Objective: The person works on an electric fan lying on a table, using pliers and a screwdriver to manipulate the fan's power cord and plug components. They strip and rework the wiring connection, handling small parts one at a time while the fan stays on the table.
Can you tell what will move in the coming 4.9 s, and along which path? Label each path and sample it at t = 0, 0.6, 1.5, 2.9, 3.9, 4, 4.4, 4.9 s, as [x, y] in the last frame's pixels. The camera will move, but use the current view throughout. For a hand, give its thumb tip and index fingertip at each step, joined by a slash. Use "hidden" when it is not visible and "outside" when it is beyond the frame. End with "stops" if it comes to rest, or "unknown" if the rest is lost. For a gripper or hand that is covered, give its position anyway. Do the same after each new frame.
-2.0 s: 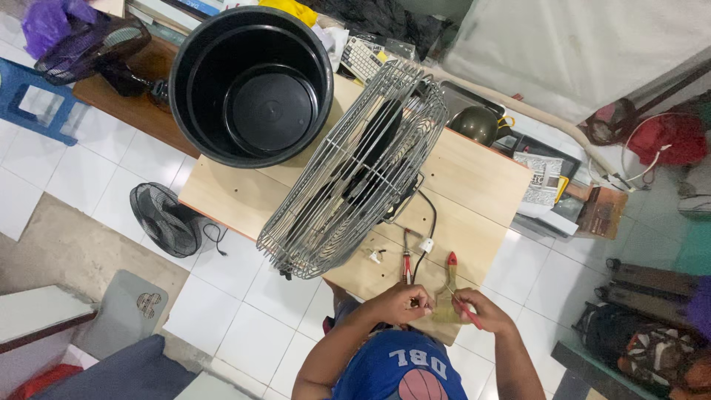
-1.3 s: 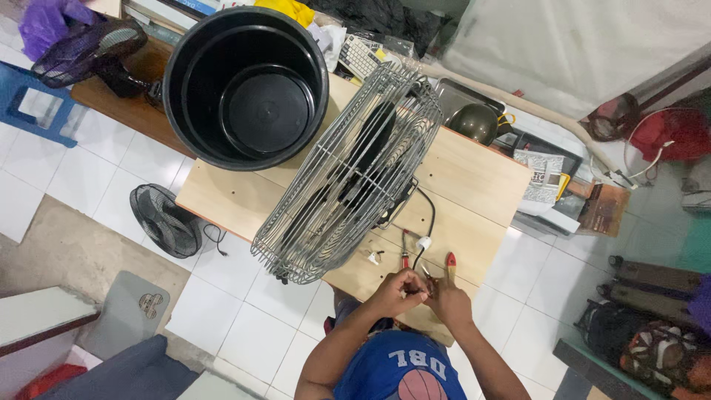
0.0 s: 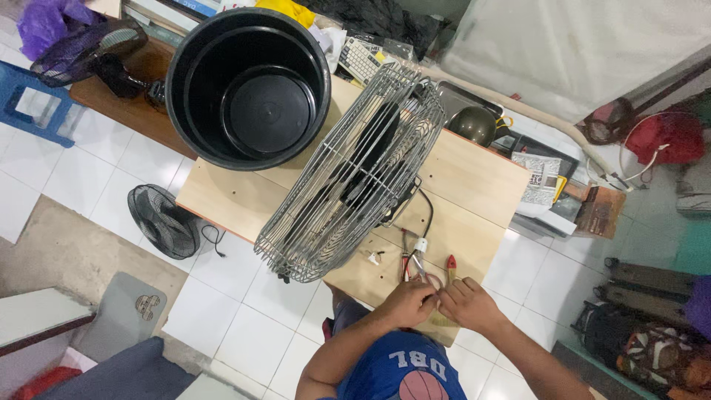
red-handled scissors: [428, 278] [428, 278] [428, 278] hidden [445, 317] [445, 316] [446, 317] [452, 317]
left hand: [435, 299]/[428, 299] [417, 294]/[416, 292] [437, 304]/[439, 300] [424, 292]/[426, 285] [435, 297]/[435, 293] [434, 298]/[435, 292] [433, 298]/[433, 291] [429, 299]/[436, 293]
right hand: [441, 303]/[444, 293] [483, 283]/[483, 276] [441, 297]/[438, 301] [418, 283]/[423, 270] [426, 331]/[436, 287] [427, 331]/[437, 291] [429, 329]/[439, 301] [437, 331]/[440, 303]

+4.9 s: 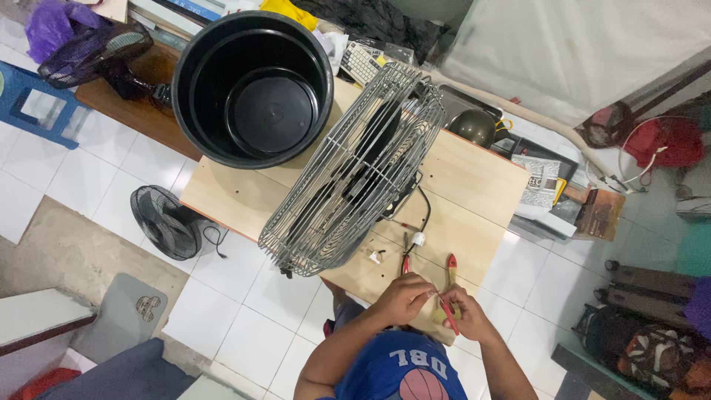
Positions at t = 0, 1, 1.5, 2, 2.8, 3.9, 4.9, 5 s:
red-handled scissors: [448, 311] [440, 311] [441, 313] [447, 317] [451, 319] [429, 274] stops
left hand: [426, 295]/[433, 288] [432, 301]/[435, 301] [431, 303]/[433, 300] [432, 307]/[433, 303] [433, 314]/[439, 310] [431, 301]/[433, 302] [438, 300]/[436, 295] [438, 298]/[436, 295]
right hand: [433, 326]/[437, 299] [430, 323]/[441, 293] [430, 319]/[440, 294] [430, 322]/[436, 300] [438, 332]/[436, 308] [424, 286]/[428, 274] [443, 306]/[447, 297] [443, 303]/[446, 295]

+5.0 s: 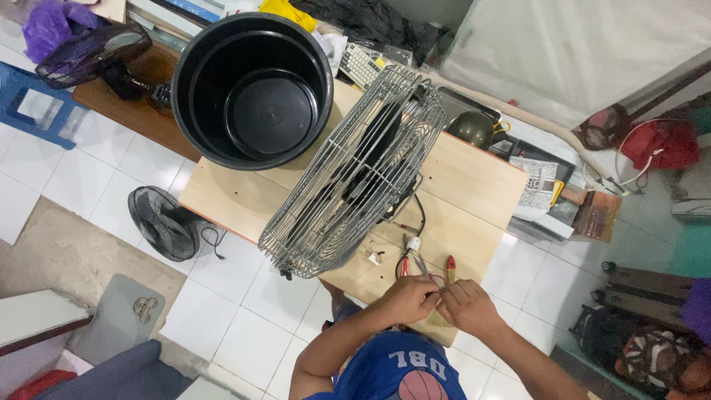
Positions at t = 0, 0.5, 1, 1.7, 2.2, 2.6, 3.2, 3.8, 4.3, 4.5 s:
black power cord with white plug housing: [413, 243] [411, 239] [409, 237] [410, 238] [411, 234] [419, 234] [419, 237] [429, 244] stops
left hand: [437, 297]/[435, 294] [440, 297]/[440, 292] [433, 294]/[435, 284] [436, 300]/[438, 291] [429, 286]/[431, 278] [453, 292]/[451, 284] [462, 332]/[470, 303] outside outside outside
right hand: [442, 302]/[444, 294] [447, 295]/[450, 290] [452, 291]/[451, 280] [441, 294]/[443, 283] [444, 275]/[445, 267] [447, 283]/[441, 267] [491, 348]/[492, 343] outside outside outside

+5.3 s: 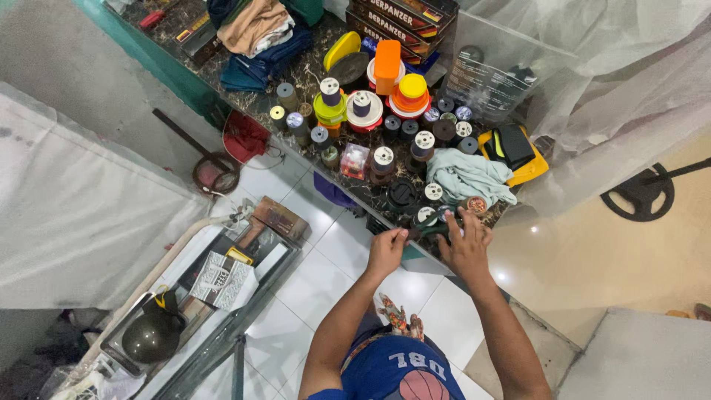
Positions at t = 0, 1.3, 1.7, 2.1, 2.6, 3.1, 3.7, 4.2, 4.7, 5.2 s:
green-handled pliers: [431, 223] outside outside outside outside outside outside outside outside outside
left hand: [408, 226]/[407, 235] outside outside outside outside outside outside outside outside outside
right hand: [440, 237]/[448, 213] outside outside outside outside outside outside outside outside outside

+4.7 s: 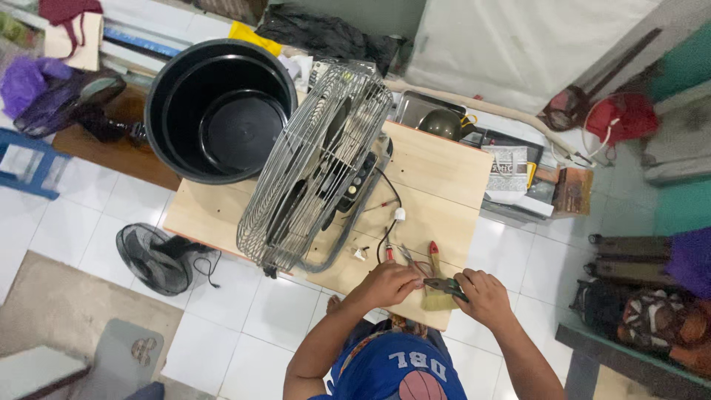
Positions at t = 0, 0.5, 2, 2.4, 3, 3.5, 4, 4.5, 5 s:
green-handled pliers: [447, 287] [424, 303] [420, 254] [413, 255] [408, 265] [426, 237] [413, 220] stops
black power cord with white plug housing: [399, 214] [397, 217] [393, 211] [393, 210] [392, 209] [393, 206] [391, 199] stops
left hand: [418, 283]/[419, 279] [391, 303]/[396, 299] [390, 255]/[389, 250] [386, 250]/[386, 245] [396, 241]/[393, 237] [403, 233]/[397, 234] [392, 215]/[401, 214] [384, 230]/[386, 227] [391, 236]/[393, 235]
right hand: [454, 295]/[455, 274] [430, 311]/[431, 288] [409, 260]/[401, 245] [403, 256]/[403, 265] [408, 277]/[396, 261] [414, 235]/[419, 230] [406, 219]/[416, 202] [370, 243]/[383, 241] [400, 252]/[408, 254]

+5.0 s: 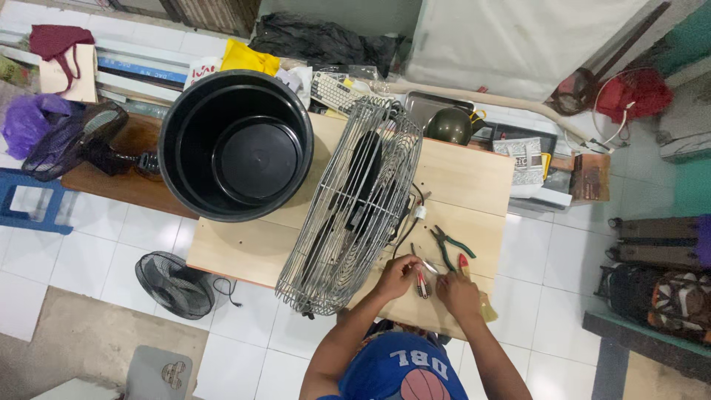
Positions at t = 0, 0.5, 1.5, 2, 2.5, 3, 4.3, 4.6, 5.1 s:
red-handled scissors: [435, 272] [451, 282] [437, 294] [441, 291] [441, 293] [442, 293] [447, 299] [453, 307] [443, 273]
left hand: [427, 260]/[428, 258] [430, 263]/[431, 260] [426, 263]/[427, 261] [430, 270]/[432, 269] [430, 274]/[430, 272] [433, 275]/[433, 275] [435, 282]/[434, 277] [436, 292]/[435, 284] [426, 275]/[426, 269]
right hand: [435, 272]/[444, 274] [437, 282]/[445, 280] [421, 303]/[431, 285] [423, 294]/[432, 275] [422, 295]/[431, 279] [424, 295]/[432, 281] [431, 301]/[436, 295] [436, 303]/[441, 309] [430, 277]/[437, 270]

